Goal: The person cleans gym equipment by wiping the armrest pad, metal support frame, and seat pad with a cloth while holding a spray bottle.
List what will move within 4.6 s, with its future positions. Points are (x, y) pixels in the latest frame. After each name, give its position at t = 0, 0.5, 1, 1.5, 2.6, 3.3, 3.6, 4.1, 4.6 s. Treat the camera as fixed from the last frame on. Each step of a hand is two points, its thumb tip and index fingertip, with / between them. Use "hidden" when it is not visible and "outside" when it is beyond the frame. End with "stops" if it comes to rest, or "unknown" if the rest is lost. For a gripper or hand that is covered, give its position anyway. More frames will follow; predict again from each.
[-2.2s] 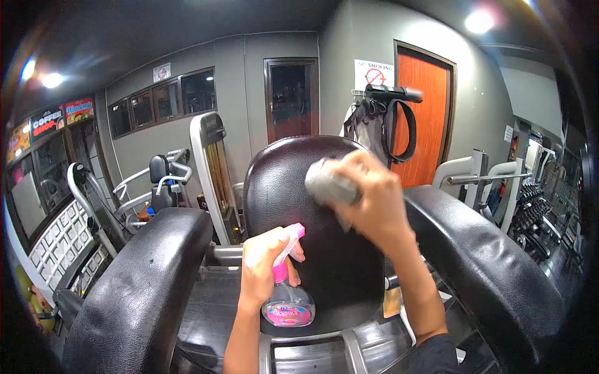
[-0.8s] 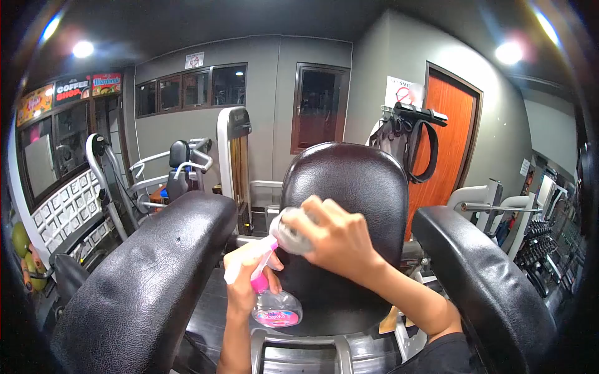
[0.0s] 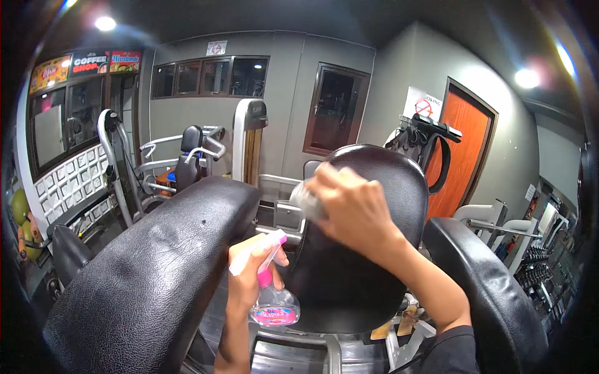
clear spray bottle with pink nozzle: (271, 292) (266, 295) (264, 296) (259, 300) (261, 300) (265, 297) (298, 305) (320, 303) (321, 299)
grey cleaning cloth: (308, 200) (320, 211) (309, 254) (314, 267) (356, 211) (338, 279) (371, 224) (386, 227) (400, 227)
left hand: (267, 243)/(284, 248) (262, 250)/(283, 256) (262, 255)/(283, 263) (257, 260)/(281, 267) (255, 260)/(277, 269) (261, 262)/(276, 265) (300, 278)/(311, 269) (332, 270)/(336, 273) (333, 266)/(336, 275)
right hand: (321, 208)/(318, 193) (301, 199)/(301, 186) (292, 238)/(289, 226) (294, 251)/(298, 242) (361, 217)/(353, 192) (354, 278)/(335, 270) (374, 233)/(372, 207) (388, 238)/(383, 219) (390, 238)/(397, 213)

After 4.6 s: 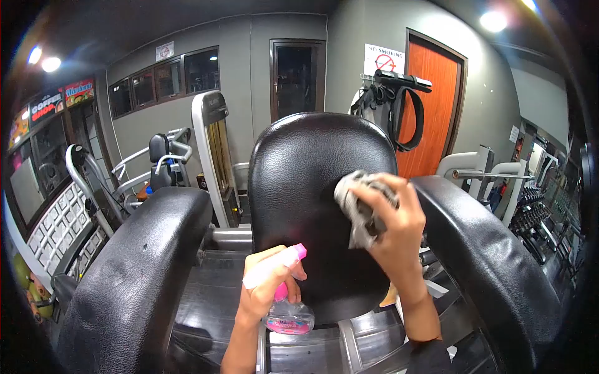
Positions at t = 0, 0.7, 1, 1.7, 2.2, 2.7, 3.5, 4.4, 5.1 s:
clear spray bottle with pink nozzle: (285, 301) (293, 301) (297, 299) (336, 295) (336, 293) (334, 298) (329, 302) (284, 311) (262, 323)
grey cleaning cloth: (363, 204) (355, 255) (396, 205) (398, 243) (392, 236) (397, 247) (388, 288) (351, 274) (354, 270)
left hand: (290, 263)/(299, 270) (291, 271)/(297, 279) (292, 264)/(298, 273) (345, 265)/(346, 270) (344, 262)/(346, 268) (344, 265)/(342, 275) (346, 276)/(343, 282) (288, 287)/(294, 291) (255, 293)/(270, 297)
right hand: (355, 217)/(355, 188) (350, 268)/(349, 238) (391, 206)/(399, 180) (394, 227)/(394, 217) (392, 220)/(385, 215) (399, 230)/(393, 226) (381, 291)/(390, 272) (349, 278)/(350, 256) (352, 271)/(355, 251)

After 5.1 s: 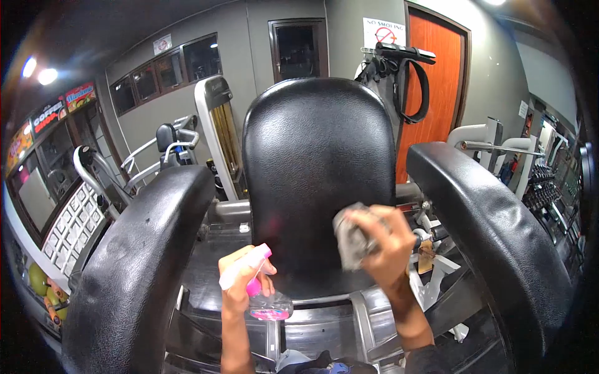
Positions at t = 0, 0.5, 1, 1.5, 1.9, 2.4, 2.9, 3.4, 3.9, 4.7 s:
clear spray bottle with pink nozzle: (262, 292) (255, 304) (225, 331) (228, 344) (229, 342) (225, 337) (226, 338) (227, 338) (252, 331) (271, 333)
grey cleaning cloth: (354, 236) (283, 269) (270, 276) (242, 257) (238, 261) (270, 274) (257, 291) (279, 281) (330, 264) (309, 289)
left hand: (254, 261)/(270, 266) (248, 274)/(259, 277) (217, 307)/(231, 305) (223, 318)/(237, 318) (223, 316)/(235, 318) (220, 314)/(234, 316) (219, 314)/(233, 313) (221, 314)/(235, 314) (250, 302)/(262, 306) (277, 311)/(279, 308)
right hand: (353, 238)/(353, 214) (292, 274)/(275, 257) (281, 273)/(260, 264) (258, 245)/(256, 239) (245, 242)/(245, 236) (254, 264)/(249, 255) (257, 276)/(254, 274) (292, 276)/(273, 271) (329, 262)/(329, 244) (319, 286)/(307, 278)

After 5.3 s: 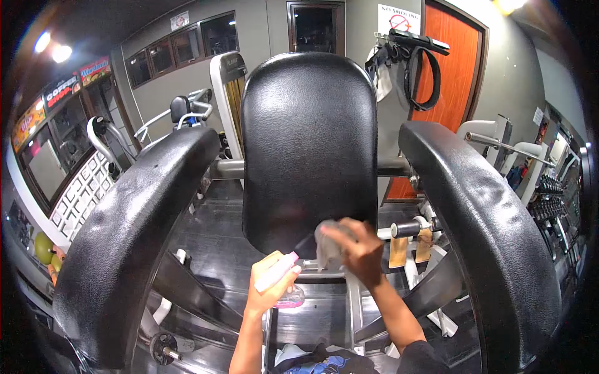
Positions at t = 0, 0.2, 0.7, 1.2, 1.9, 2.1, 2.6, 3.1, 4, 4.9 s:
clear spray bottle with pink nozzle: (285, 284) (293, 285) (321, 259) (328, 253) (326, 254) (326, 254) (325, 261) (317, 276) (310, 280) (279, 288)
grey cleaning cloth: (330, 243) (359, 205) (376, 206) (381, 205) (379, 224) (374, 250) (369, 266) (352, 261) (365, 241) (357, 232)
left hand: (299, 270)/(297, 267) (305, 267)/(305, 268) (335, 240)/(333, 246) (336, 240)/(336, 246) (334, 240)/(334, 246) (334, 240)/(334, 246) (341, 252)/(337, 255) (329, 264)/(322, 269) (319, 265)/(317, 273) (289, 272)/(290, 276)
right hand: (337, 242)/(327, 230) (354, 207)/(357, 189) (368, 204)/(379, 184) (376, 194)/(376, 188) (376, 210)/(374, 209) (379, 235)/(378, 229) (366, 258)/(374, 254) (344, 262)/(349, 252) (360, 237)/(369, 228) (349, 229)/(356, 216)

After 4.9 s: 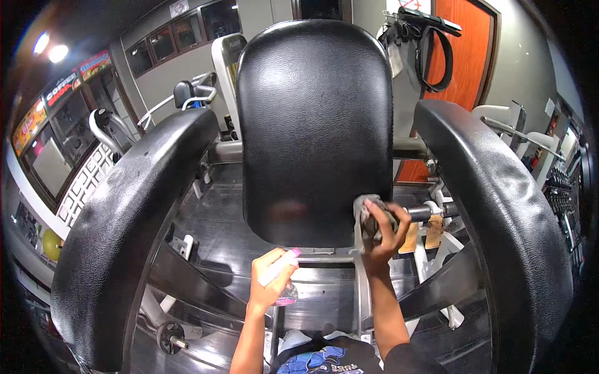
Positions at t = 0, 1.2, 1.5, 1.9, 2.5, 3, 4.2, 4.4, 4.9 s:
clear spray bottle with pink nozzle: (283, 280) (237, 291) (237, 291) (234, 290) (226, 289) (220, 293) (223, 292) (223, 292) (230, 291)
grey cleaning cloth: (369, 221) (292, 245) (294, 231) (266, 231) (237, 236) (240, 214) (286, 257) (282, 260) (291, 262)
left hand: (294, 264)/(295, 268) (242, 274)/(246, 279) (243, 275)/(247, 277) (238, 272)/(242, 273) (231, 272)/(235, 272) (223, 275)/(229, 275) (220, 278)/(230, 282) (217, 276)/(229, 281) (227, 276)/(239, 279)
right hand: (359, 218)/(368, 204) (301, 250)/(287, 238) (299, 230)/(291, 216) (279, 230)/(260, 218) (246, 224)/(247, 220) (254, 226)/(257, 216) (277, 251)/(269, 250) (281, 246)/(269, 246) (300, 251)/(288, 250)

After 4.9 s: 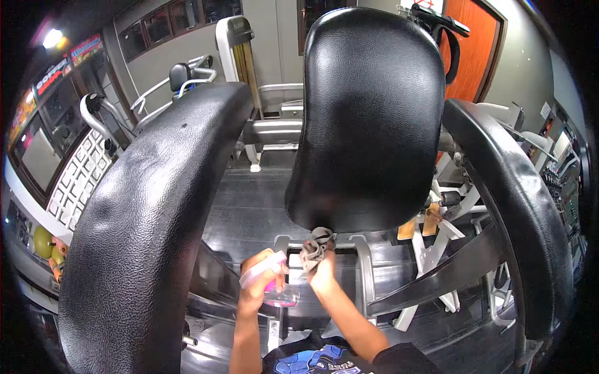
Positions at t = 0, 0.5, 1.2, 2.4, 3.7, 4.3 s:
clear spray bottle with pink nozzle: (275, 284) (276, 283) (283, 287) (321, 276) (341, 276) (352, 273)
grey cleaning cloth: (317, 248) (306, 234) (332, 246) (377, 229) (389, 237) (387, 243)
left hand: (273, 268)/(282, 270) (272, 264)/(281, 269) (283, 267)/(290, 272) (321, 251)/(325, 258) (345, 254)/(344, 260) (359, 252)/(357, 262)
right hand: (327, 237)/(314, 236) (308, 239)/(305, 221) (336, 247)/(328, 236) (374, 232)/(376, 216) (382, 237)/(390, 229) (396, 227)/(397, 219)

